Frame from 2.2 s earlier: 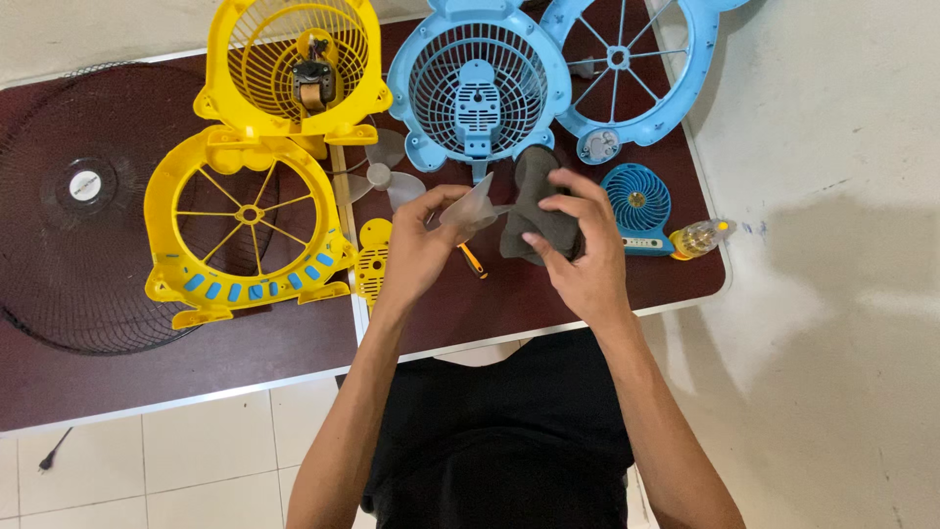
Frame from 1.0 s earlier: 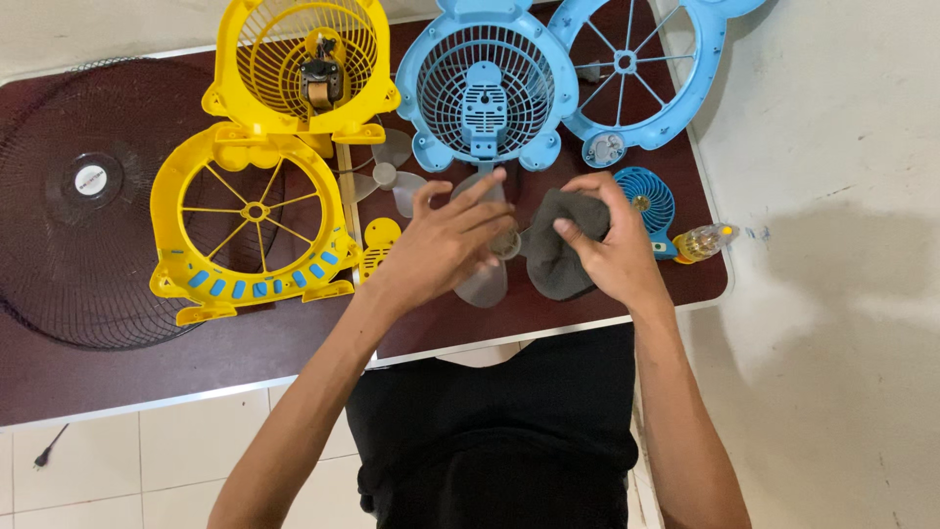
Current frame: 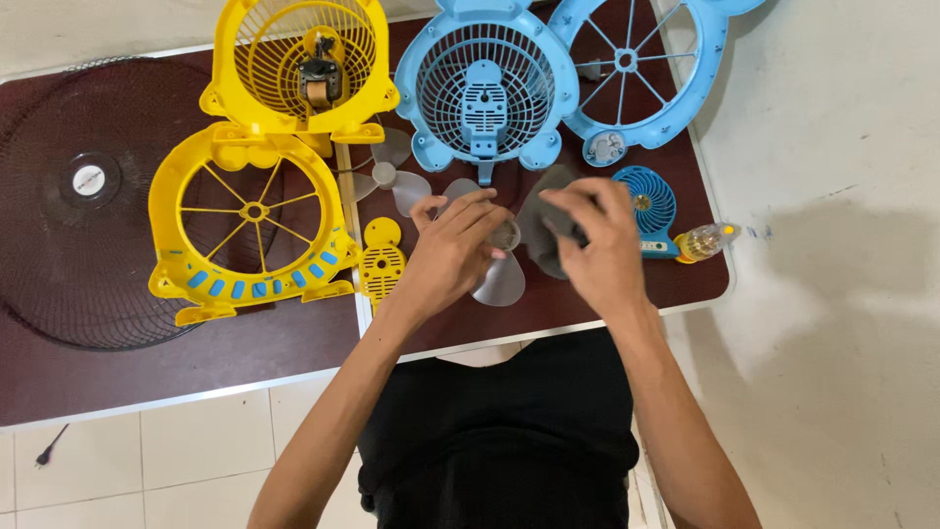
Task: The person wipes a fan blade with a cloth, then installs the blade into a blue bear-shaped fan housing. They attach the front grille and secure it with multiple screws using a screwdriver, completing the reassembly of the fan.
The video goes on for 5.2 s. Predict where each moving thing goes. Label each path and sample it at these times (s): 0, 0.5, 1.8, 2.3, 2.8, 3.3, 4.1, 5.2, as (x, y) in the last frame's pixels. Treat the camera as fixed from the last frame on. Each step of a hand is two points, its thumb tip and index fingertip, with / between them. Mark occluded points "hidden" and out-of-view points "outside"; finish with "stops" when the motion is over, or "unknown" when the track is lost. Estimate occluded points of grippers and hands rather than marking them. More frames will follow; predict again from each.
left hand: (499, 252)/(506, 216) (497, 260)/(508, 223) (497, 253)/(503, 213) (497, 258)/(506, 218) (491, 245)/(499, 207) (494, 248)/(498, 216) (496, 263)/(508, 231) (516, 258)/(505, 193)
right hand: (559, 235)/(545, 198) (561, 238)/(542, 196) (529, 245)/(526, 215) (560, 226)/(549, 186) (536, 253)/(526, 216) (545, 228)/(551, 200) (544, 230)/(540, 200) (559, 209)/(571, 190)

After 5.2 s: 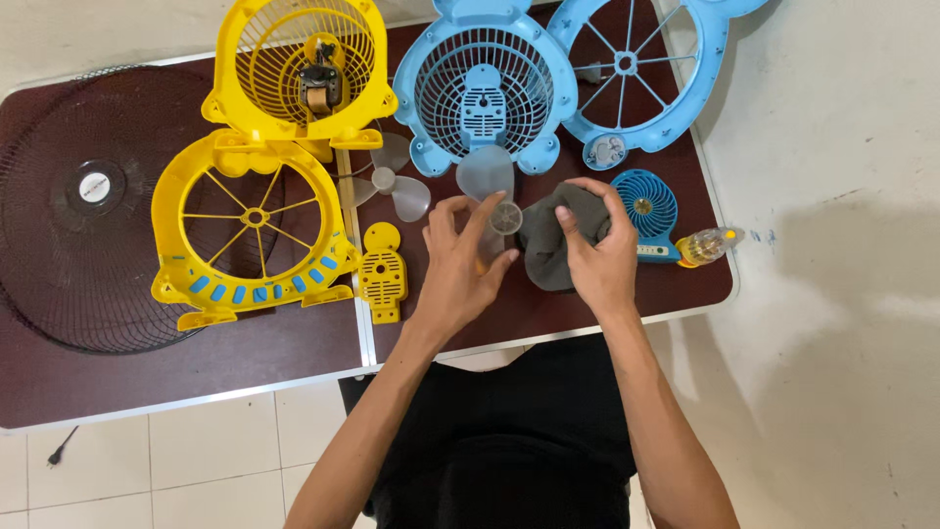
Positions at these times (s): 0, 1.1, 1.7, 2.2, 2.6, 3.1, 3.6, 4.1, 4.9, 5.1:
translucent three-blade fan propeller: (505, 219) (502, 221) (501, 222) (501, 224) (510, 233) (519, 233) (516, 234) stops
dark grey cloth: (560, 237) (547, 233) (567, 212) (551, 214) (567, 249) (575, 250) (562, 244) (555, 235) (562, 231) (551, 230)
left hand: (514, 260)/(502, 194) (503, 240)/(507, 199) (479, 264)/(515, 217) (478, 257)/(507, 201) (497, 258)/(521, 215) (510, 259)/(521, 217) (514, 253)/(518, 218) (513, 249)/(517, 215) (512, 251)/(517, 217) (511, 244)/(514, 210)
right hand: (556, 210)/(568, 191) (536, 230)/(552, 204) (554, 203)/(580, 176) (546, 239)/(540, 207) (549, 222)/(565, 192) (570, 212)/(580, 196) (546, 233)/(549, 207) (548, 232)/(551, 204) (555, 203)/(571, 188) (538, 227)/(550, 204)

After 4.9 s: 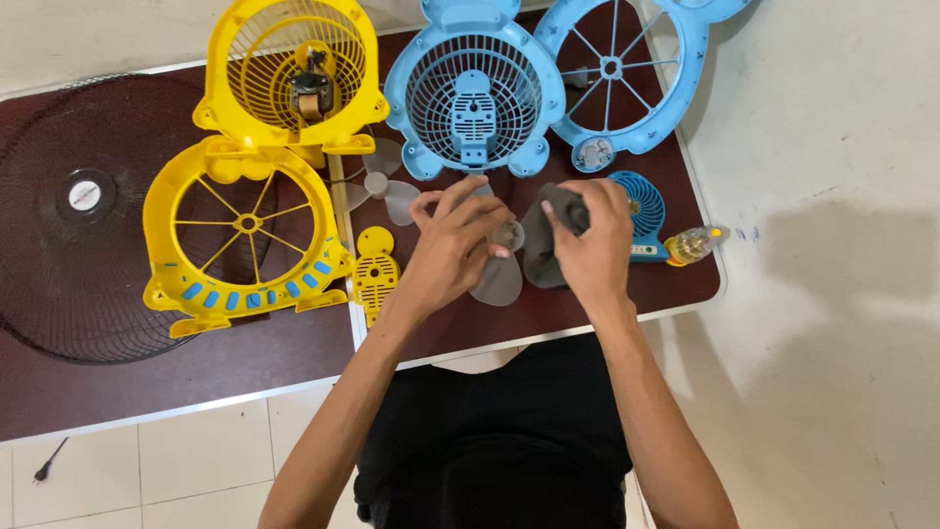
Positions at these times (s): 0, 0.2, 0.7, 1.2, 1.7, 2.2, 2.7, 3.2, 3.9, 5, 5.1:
translucent three-blade fan propeller: (508, 235) (505, 233) (503, 241) (502, 231) (500, 226) (490, 245) (483, 211) (480, 221) (494, 231) stops
dark grey cloth: (554, 234) (543, 233) (552, 233) (550, 233) (549, 249) (559, 278) (542, 268) (560, 214) (546, 217) (527, 216) (529, 222)
left hand: (506, 253)/(510, 221) (504, 247)/(507, 214) (502, 258)/(502, 223) (502, 245)/(502, 210) (503, 243)/(497, 206) (491, 268)/(496, 228) (494, 232)/(479, 189) (467, 240)/(482, 189) (476, 248)/(483, 206) stops
right hand: (546, 207)/(562, 191) (530, 230)/(541, 207) (545, 211)/(556, 195) (535, 240)/(543, 209) (523, 252)/(534, 227) (545, 242)/(554, 222) (543, 223)/(553, 215) (548, 203)/(569, 178) (536, 209)/(541, 181) (523, 230)/(511, 202) (528, 226)/(521, 192)

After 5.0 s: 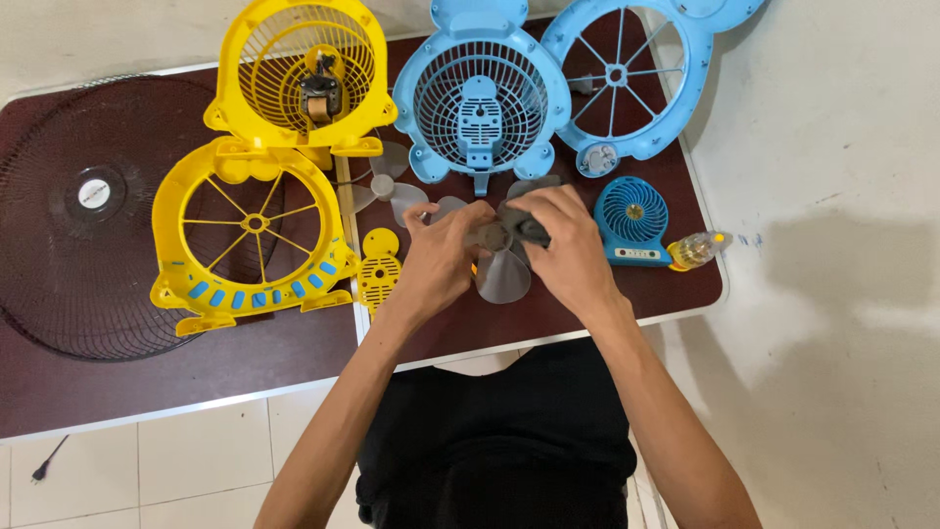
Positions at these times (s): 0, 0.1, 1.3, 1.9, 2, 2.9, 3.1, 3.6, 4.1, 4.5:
translucent three-blade fan propeller: (496, 238) (496, 237) (496, 236) (498, 236) (488, 225) (473, 216) (430, 196) (468, 192) (494, 207) (518, 254)
dark grey cloth: (530, 215) (532, 221) (519, 214) (544, 215) (521, 224) (513, 242) (535, 236) (605, 211) (603, 190) (606, 188)
left hand: (480, 252)/(489, 211) (479, 252)/(490, 212) (478, 250)/(481, 215) (485, 250)/(483, 212) (474, 239)/(477, 203) (461, 232)/(461, 196) (427, 218)/(407, 173) (472, 212)/(457, 162) (502, 225)/(499, 179) (511, 267)/(526, 225)
right hand: (526, 229)/(515, 201) (531, 225)/(525, 191) (518, 224)/(504, 198) (527, 198)/(534, 173) (514, 229)/(516, 199) (506, 226)/(515, 214) (549, 214)/(556, 200) (640, 197)/(656, 179) (633, 195)/(640, 176) (633, 196)/(642, 175)

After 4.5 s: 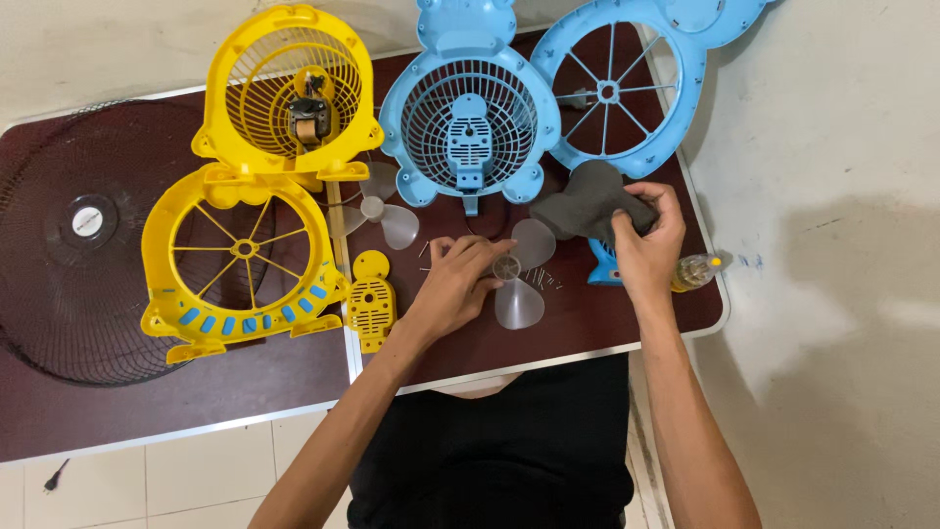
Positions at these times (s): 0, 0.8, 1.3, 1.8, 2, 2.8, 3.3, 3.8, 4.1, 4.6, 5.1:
dark grey cloth: (592, 204) (608, 198) (549, 121) (493, 125) (495, 125) (497, 97) (501, 143) (485, 95) (503, 151) (498, 121) (598, 173)
left hand: (497, 285)/(511, 243) (500, 284)/(508, 232) (460, 191)/(446, 144) (469, 180)/(450, 120) (470, 178)/(449, 128) (465, 177)/(450, 134) (469, 168)/(450, 134) (475, 174)/(447, 138) (476, 167)/(445, 133) (480, 171)/(447, 140) (474, 155)/(449, 112)
right hand: (620, 213)/(627, 192) (638, 214)/(655, 191) (569, 127)/(576, 101) (498, 143)/(496, 122) (503, 144)/(499, 132) (492, 121)/(497, 96) (498, 157)/(495, 143) (488, 106)/(478, 84) (498, 147)/(499, 140) (493, 126)/(486, 114) (597, 175)/(603, 151)

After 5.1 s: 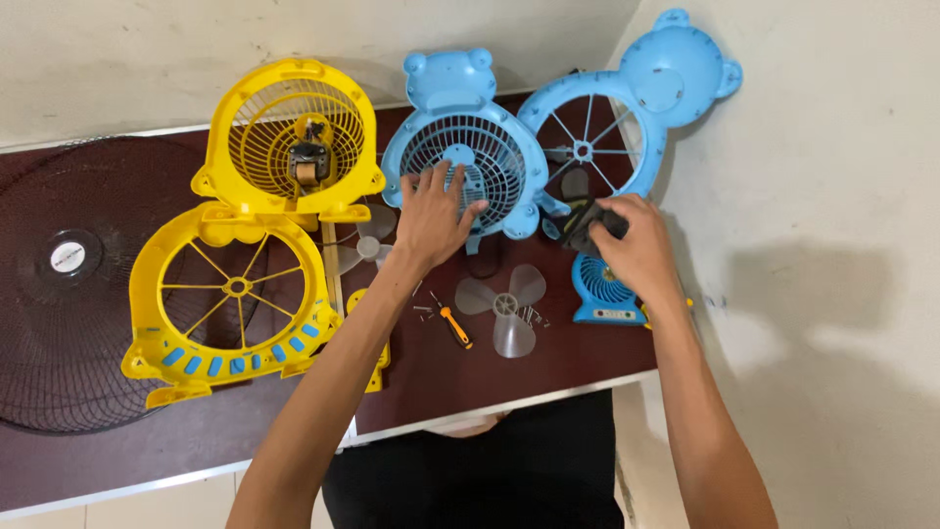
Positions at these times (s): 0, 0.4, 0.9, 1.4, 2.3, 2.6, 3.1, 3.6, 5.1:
translucent three-blade fan propeller: (505, 304) (505, 304) (522, 305) (505, 284) (517, 220) (492, 175) (468, 168) stops
dark grey cloth: (590, 220) (587, 232) (579, 243) (575, 255) (551, 298) stops
left hand: (482, 202)/(459, 162) (521, 311)/(531, 290) (523, 322)/(532, 300) (505, 305)/(512, 268) (476, 246)/(468, 207) (460, 199)/(460, 162) (458, 180)/(464, 153) (461, 184)/(464, 159) (464, 180)/(461, 149)
right hand: (596, 226)/(600, 204) (598, 258)/(601, 237) (583, 273)/(592, 246) (565, 284)/(590, 236) (542, 238)/(542, 221) (517, 192)/(519, 175) (488, 179)/(487, 168) (489, 178)/(489, 174) (488, 176)/(477, 155)

